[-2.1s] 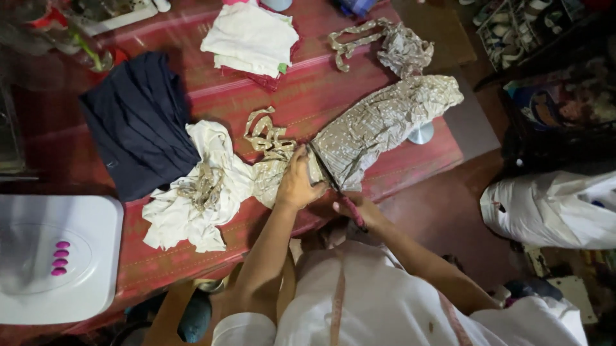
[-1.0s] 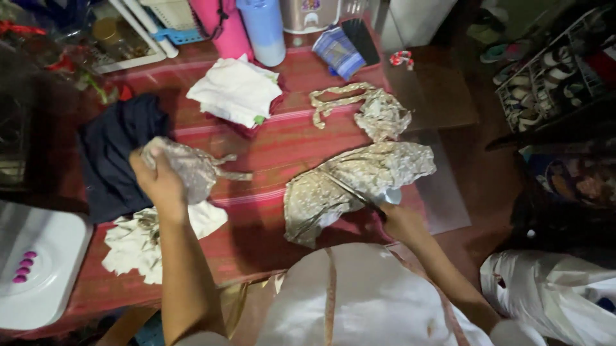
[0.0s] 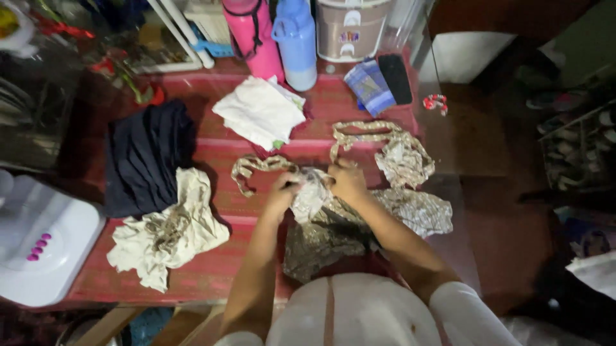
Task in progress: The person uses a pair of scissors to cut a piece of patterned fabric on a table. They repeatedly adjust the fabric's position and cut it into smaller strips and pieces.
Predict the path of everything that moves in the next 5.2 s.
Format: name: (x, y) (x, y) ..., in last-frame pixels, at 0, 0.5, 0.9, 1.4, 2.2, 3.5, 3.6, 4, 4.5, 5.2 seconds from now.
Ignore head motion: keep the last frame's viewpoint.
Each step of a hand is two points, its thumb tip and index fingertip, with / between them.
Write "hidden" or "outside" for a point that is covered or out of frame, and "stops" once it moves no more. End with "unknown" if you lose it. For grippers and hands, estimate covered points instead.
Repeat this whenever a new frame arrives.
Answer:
small beige dotted fabric piece with strap: (308, 194) (336, 167) (361, 161) (369, 221) (391, 204) (307, 174) (303, 174) (297, 182) stops
small beige dotted fabric piece with strap: (403, 159) (403, 159) (403, 159) (403, 159) (403, 159) (401, 156) (391, 158) (357, 158) (351, 172) (341, 183)
left hand: (299, 183)/(295, 177) (237, 171)/(237, 171) (324, 182)/(299, 165) (315, 210)/(316, 207) (303, 205)/(305, 213) (267, 174)/(263, 177) (267, 182)/(258, 182) (259, 196)/(252, 188) (368, 205)/(342, 172) (271, 207)/(312, 184)
right hand: (326, 178)/(330, 169) (392, 129)/(392, 136) (367, 135)/(366, 133) (370, 173)/(372, 160) (373, 167)/(378, 162) (430, 137)/(407, 135) (427, 133)/(398, 135) (369, 168)/(377, 155) (360, 181)/(355, 162) (363, 169)/(362, 153)

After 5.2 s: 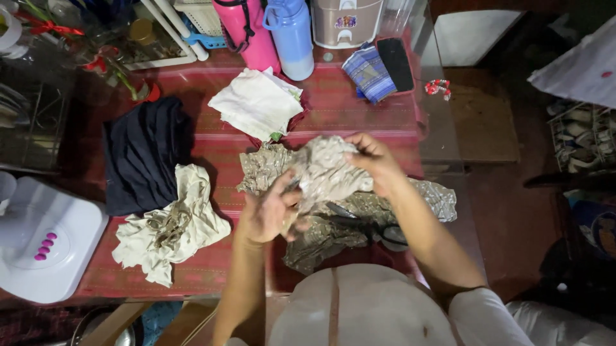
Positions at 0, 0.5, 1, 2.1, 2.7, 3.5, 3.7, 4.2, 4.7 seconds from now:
small beige dotted fabric piece with strap: (324, 171) (287, 147) (259, 163) (265, 164) (308, 171) (356, 164) (334, 183) (318, 183) (345, 170)
left hand: (249, 197)/(291, 173) (200, 261)/(202, 238) (249, 212)/(245, 209) (244, 200)/(195, 176) (233, 180)/(239, 183) (313, 187)/(312, 183) (306, 183)/(298, 180) (288, 193)/(293, 169) (316, 214)/(324, 195)
right hand: (342, 157)/(342, 141) (306, 133)/(308, 117) (294, 161)/(292, 145) (329, 149)/(333, 141) (354, 144)/(355, 138) (407, 139)/(397, 131) (388, 148)/(364, 162) (339, 168)/(316, 191) (377, 162)/(366, 156)

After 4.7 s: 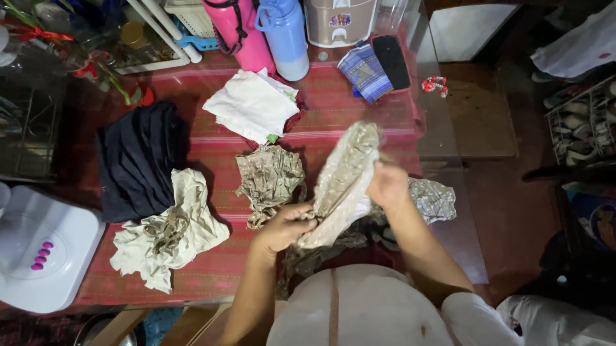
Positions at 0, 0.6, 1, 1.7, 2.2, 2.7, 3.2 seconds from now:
small beige dotted fabric piece with strap: (270, 177) (270, 177) (270, 177) (256, 170) (240, 172) (283, 168) (342, 148)
small beige dotted fabric piece with strap: (343, 183) (342, 149) (328, 145) (311, 145) (311, 145) (311, 145) hidden
left hand: (316, 219)/(323, 199) (304, 159)/(312, 163) (316, 174)/(294, 159) (271, 191)/(265, 189) (224, 180)/(218, 166) (254, 159)/(287, 171) (276, 214)/(276, 192)
right hand: (375, 165)/(364, 158) (364, 128)/(368, 114) (332, 177)/(329, 163) (313, 204)/(306, 190) (317, 193)/(320, 186) (305, 182)/(303, 136) (360, 102)/(359, 101)

